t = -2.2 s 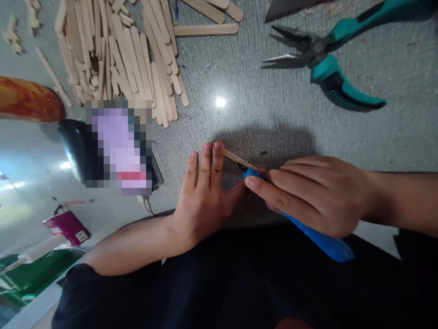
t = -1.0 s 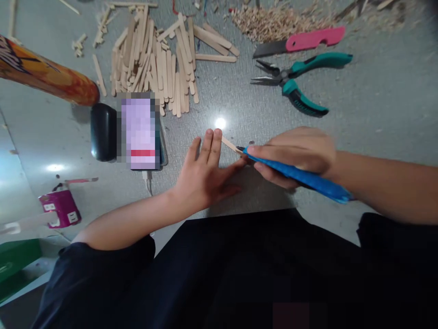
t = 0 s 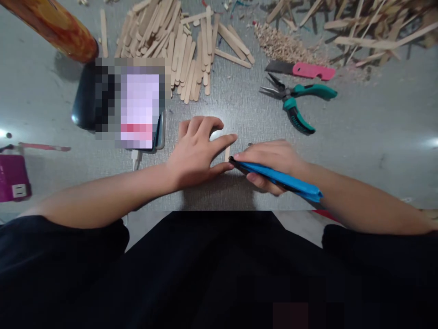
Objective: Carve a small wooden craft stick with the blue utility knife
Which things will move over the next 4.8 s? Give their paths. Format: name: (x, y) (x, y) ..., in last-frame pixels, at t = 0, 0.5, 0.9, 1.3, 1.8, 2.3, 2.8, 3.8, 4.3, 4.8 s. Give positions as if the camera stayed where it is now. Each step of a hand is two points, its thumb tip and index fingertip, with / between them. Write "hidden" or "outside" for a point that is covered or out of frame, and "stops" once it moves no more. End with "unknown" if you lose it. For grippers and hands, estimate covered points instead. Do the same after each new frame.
blue utility knife: (277, 177) (290, 168) (286, 156) (283, 154) (279, 160) (277, 164) (280, 163) (280, 158) (274, 172) (278, 164)
right hand: (248, 175)/(234, 163) (247, 169)/(240, 157) (245, 157)/(240, 147) (243, 158)/(237, 148) (243, 160)/(234, 152) (238, 158)/(230, 154) (243, 160)/(236, 155) (241, 157)/(235, 154) (242, 163)/(233, 159) (241, 165)/(236, 156)

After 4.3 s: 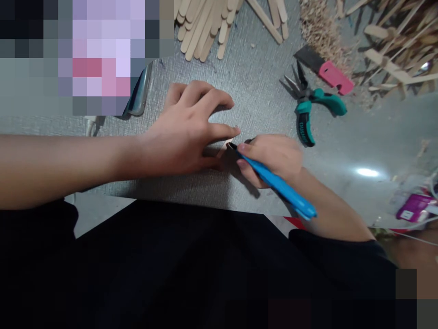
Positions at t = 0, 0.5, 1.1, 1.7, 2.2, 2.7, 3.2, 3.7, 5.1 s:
blue utility knife: (274, 181) (282, 174) (278, 177) (281, 180) (281, 183) (285, 173) (284, 173) (280, 179) (330, 181)
small wooden craft stick: (225, 147) (225, 147) (224, 149) (225, 148) (225, 149) (224, 152) (224, 151) (225, 149) (216, 156)
left hand: (220, 153)/(234, 134) (224, 151)/(234, 134) (222, 156)/(236, 131) (216, 154)/(240, 132) (214, 154)/(241, 132) (216, 154)/(243, 133) (218, 158)/(242, 134) (215, 158)/(241, 133) (232, 132)/(236, 123)
right hand: (238, 162)/(232, 155) (238, 164)/(236, 152) (237, 163)/(233, 158) (240, 164)/(234, 159) (236, 166)/(233, 157) (242, 162)/(239, 152) (241, 161)/(236, 152) (238, 166)/(234, 161) (339, 192)/(260, 141)

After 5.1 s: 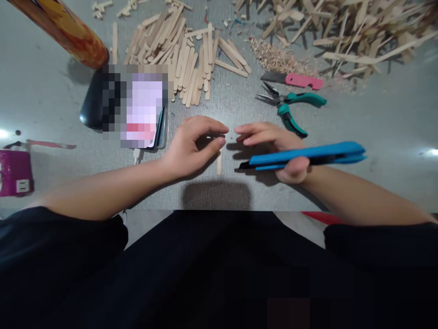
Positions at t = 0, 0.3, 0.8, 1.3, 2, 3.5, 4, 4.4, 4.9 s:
blue utility knife: (302, 156) (288, 179) (286, 183) (286, 178) (292, 180) (296, 129) (296, 122) (298, 124) (300, 131)
small wooden craft stick: (220, 163) (220, 153) (219, 158) (219, 157) (220, 163) (221, 157) (221, 157) (222, 155) (225, 151)
left hand: (226, 142)/(229, 135) (230, 164)/(232, 144) (233, 154)/(230, 147) (225, 134)/(228, 140) (233, 158)/(228, 148) (225, 143)/(226, 138) (228, 160)/(248, 135) (226, 160)/(239, 136) (222, 168)/(225, 136)
right hand: (309, 162)/(246, 142) (261, 204)/(226, 163) (253, 210)/(224, 171) (258, 203)/(224, 155) (263, 222)/(219, 176) (262, 134)/(264, 126) (267, 117)/(269, 119) (264, 118)/(269, 117) unknown

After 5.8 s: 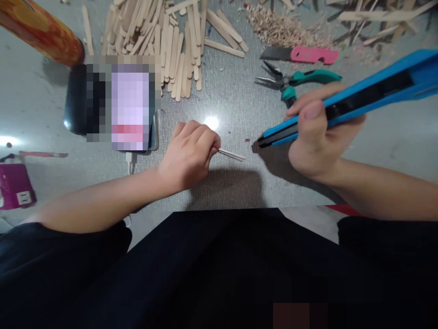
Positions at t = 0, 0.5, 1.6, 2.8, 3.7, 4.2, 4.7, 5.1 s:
blue utility knife: (349, 103) hidden (242, 146) (241, 144) (238, 144) (241, 143) stops
small wooden craft stick: (230, 154) (223, 140) (221, 142) (227, 137) stops

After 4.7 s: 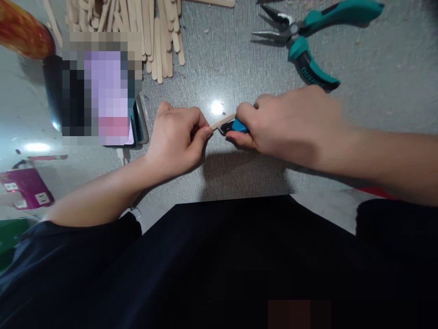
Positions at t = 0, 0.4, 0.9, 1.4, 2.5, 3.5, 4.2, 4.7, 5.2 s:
blue utility knife: (240, 125) (241, 125) (243, 125) (238, 128) (238, 128) (241, 129) (244, 128) (243, 134) (240, 132)
right hand: (228, 136)/(251, 122) (230, 135)/(253, 124) (231, 136)/(253, 123) (226, 137)/(244, 123) (226, 137)/(236, 123) (228, 140)/(255, 126) (231, 139)/(258, 125) (229, 142)/(251, 123) (225, 141)/(249, 123)

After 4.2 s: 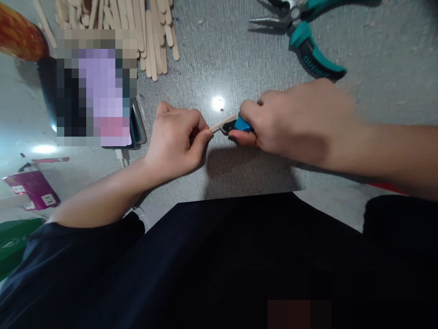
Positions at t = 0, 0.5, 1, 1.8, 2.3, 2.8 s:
right hand: (230, 136)/(258, 121) (227, 140)/(251, 118) (223, 139)/(249, 119) stops

